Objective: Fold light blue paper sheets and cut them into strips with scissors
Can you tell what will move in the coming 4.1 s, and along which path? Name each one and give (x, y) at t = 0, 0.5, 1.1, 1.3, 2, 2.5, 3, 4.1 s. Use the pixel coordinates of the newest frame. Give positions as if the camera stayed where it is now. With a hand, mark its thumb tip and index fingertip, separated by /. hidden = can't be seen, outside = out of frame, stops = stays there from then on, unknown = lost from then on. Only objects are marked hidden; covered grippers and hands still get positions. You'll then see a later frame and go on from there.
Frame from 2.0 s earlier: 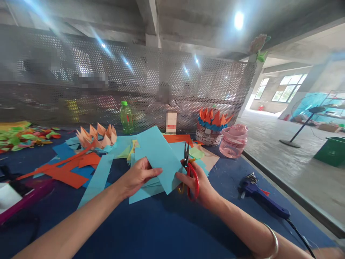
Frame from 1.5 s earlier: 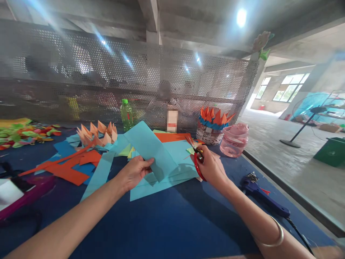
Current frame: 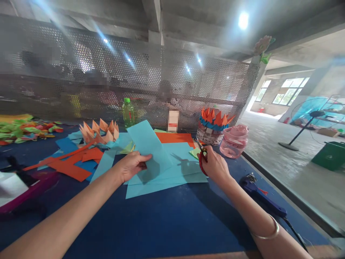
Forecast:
folded light blue paper: (148, 149) (142, 142) (142, 142) (143, 142) (151, 148) (150, 145) (147, 142) (148, 141)
scissors with red and yellow handles: (203, 153) (184, 172) (182, 173) stops
left hand: (155, 157)/(149, 155) (148, 151)/(148, 147) unknown
right hand: (200, 155)/(202, 151) (185, 161)/(178, 173) (183, 163)/(176, 175) (183, 164)/(177, 176) (183, 166)/(175, 178) (184, 165)/(176, 178) stops

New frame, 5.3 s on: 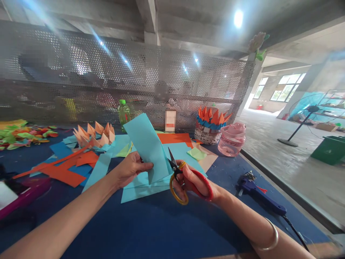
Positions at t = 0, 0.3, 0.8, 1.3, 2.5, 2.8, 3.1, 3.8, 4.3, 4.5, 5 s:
folded light blue paper: (148, 147) (148, 148) (154, 155) (157, 158) (160, 159) (157, 162) (156, 166) (156, 169) (158, 174) (158, 175) (149, 162)
left hand: (156, 165)/(159, 158) (156, 166)/(160, 159) (158, 173)/(163, 167) (160, 175)/(165, 168) (164, 177)/(169, 166) (156, 162)/(160, 157) (150, 150)/(151, 149) (153, 155)/(154, 151) (156, 159)/(157, 155) (155, 160)/(157, 155) (147, 151)/(146, 149)
right hand: (184, 165)/(172, 172) (185, 164)/(171, 168) (185, 164)/(169, 167) (183, 166)/(169, 168) (175, 175)/(171, 171) (173, 184)/(173, 181) (171, 186)/(174, 189) (180, 170)/(175, 193) (180, 170)/(176, 190) (182, 165)/(172, 179) (179, 172)/(171, 187)

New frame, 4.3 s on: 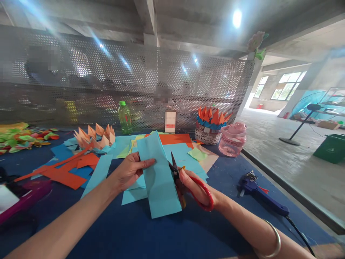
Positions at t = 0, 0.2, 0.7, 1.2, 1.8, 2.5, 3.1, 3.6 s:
folded light blue paper: (159, 175) (158, 176) (149, 163) (145, 160) stops
left hand: (156, 160)/(158, 156) (156, 161)/(157, 156) (148, 152)/(146, 150) (144, 150)/(142, 149) (144, 149)/(137, 152) (145, 150)/(144, 147) (144, 150)/(141, 150) (146, 151)/(142, 150)
right hand: (181, 171)/(177, 192) (183, 166)/(172, 180) (180, 173)/(171, 189) (178, 177)/(178, 199) (179, 178)/(186, 204) (179, 178)/(189, 206) (178, 178)/(184, 203) (178, 180)/(185, 204)

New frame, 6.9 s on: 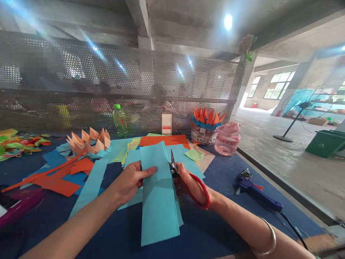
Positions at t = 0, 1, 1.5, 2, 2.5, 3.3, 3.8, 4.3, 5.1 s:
folded light blue paper: (158, 193) (157, 197) (156, 202) (156, 202) (154, 202) (158, 172) (151, 192) (151, 156) (138, 148)
scissors with red and yellow handles: (176, 176) (179, 175) (180, 173) (182, 169) (190, 162) (181, 172) (174, 178) (186, 164) (180, 169)
left hand: (159, 168)/(162, 163) (161, 172)/(164, 167) (163, 174)/(167, 169) (164, 177)/(169, 171) (163, 176)/(166, 171) (144, 153)/(152, 150) (152, 167)/(164, 158) (148, 156)/(149, 153) (149, 160)/(149, 155)
right hand: (180, 164)/(164, 174) (183, 160)/(165, 165) (185, 158)/(168, 164) (188, 156)/(171, 164) (196, 149)/(177, 152) (169, 178)/(173, 167) (167, 194)/(163, 178) (185, 155)/(178, 163) (175, 166)/(173, 169)

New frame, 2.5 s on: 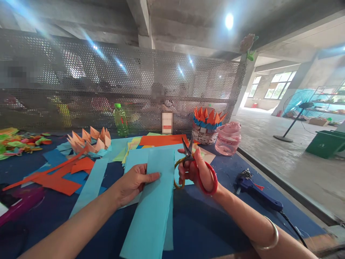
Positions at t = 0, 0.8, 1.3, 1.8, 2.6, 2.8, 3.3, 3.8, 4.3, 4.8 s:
folded light blue paper: (154, 201) (159, 172) (152, 192) (151, 155) (138, 147) (136, 148) (132, 145) stops
scissors with red and yellow handles: (190, 162) (181, 172) (174, 178) (186, 163) (181, 169) (174, 177) (171, 183) stops
left hand: (163, 175)/(166, 170) (144, 152)/(152, 149) (153, 167)/(164, 158) (148, 155)/(149, 153) (149, 159)/(149, 155) (141, 157)/(138, 150) (136, 155)/(135, 146) stops
right hand: (196, 148)/(178, 152) (170, 178)/(173, 167) (167, 193)/(163, 177) (185, 155)/(179, 162) (176, 165)/(173, 168) (174, 171)/(168, 180) (171, 179)/(167, 192) stops

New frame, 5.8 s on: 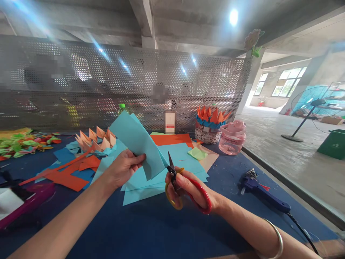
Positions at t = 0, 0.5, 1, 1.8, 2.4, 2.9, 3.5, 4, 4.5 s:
folded light blue paper: (139, 143) (136, 140) (133, 139) (139, 144) (144, 148) (150, 154) (153, 158) (156, 162) (160, 166)
left hand: (150, 155)/(148, 150) (149, 156)/(145, 152) (147, 156)/(143, 153) (151, 159)/(151, 153) (154, 162)/(155, 158) (157, 166)/(158, 162) (159, 170)/(160, 163) (162, 173)/(164, 167) (166, 177)/(168, 170)
right hand: (177, 173)/(170, 186) (179, 174)/(169, 189) (180, 173)/(169, 187) (179, 175)/(175, 196) (182, 173)/(167, 169) (184, 171)/(168, 168) (185, 169)/(169, 166) (184, 170)/(168, 166) (170, 184)/(171, 176)

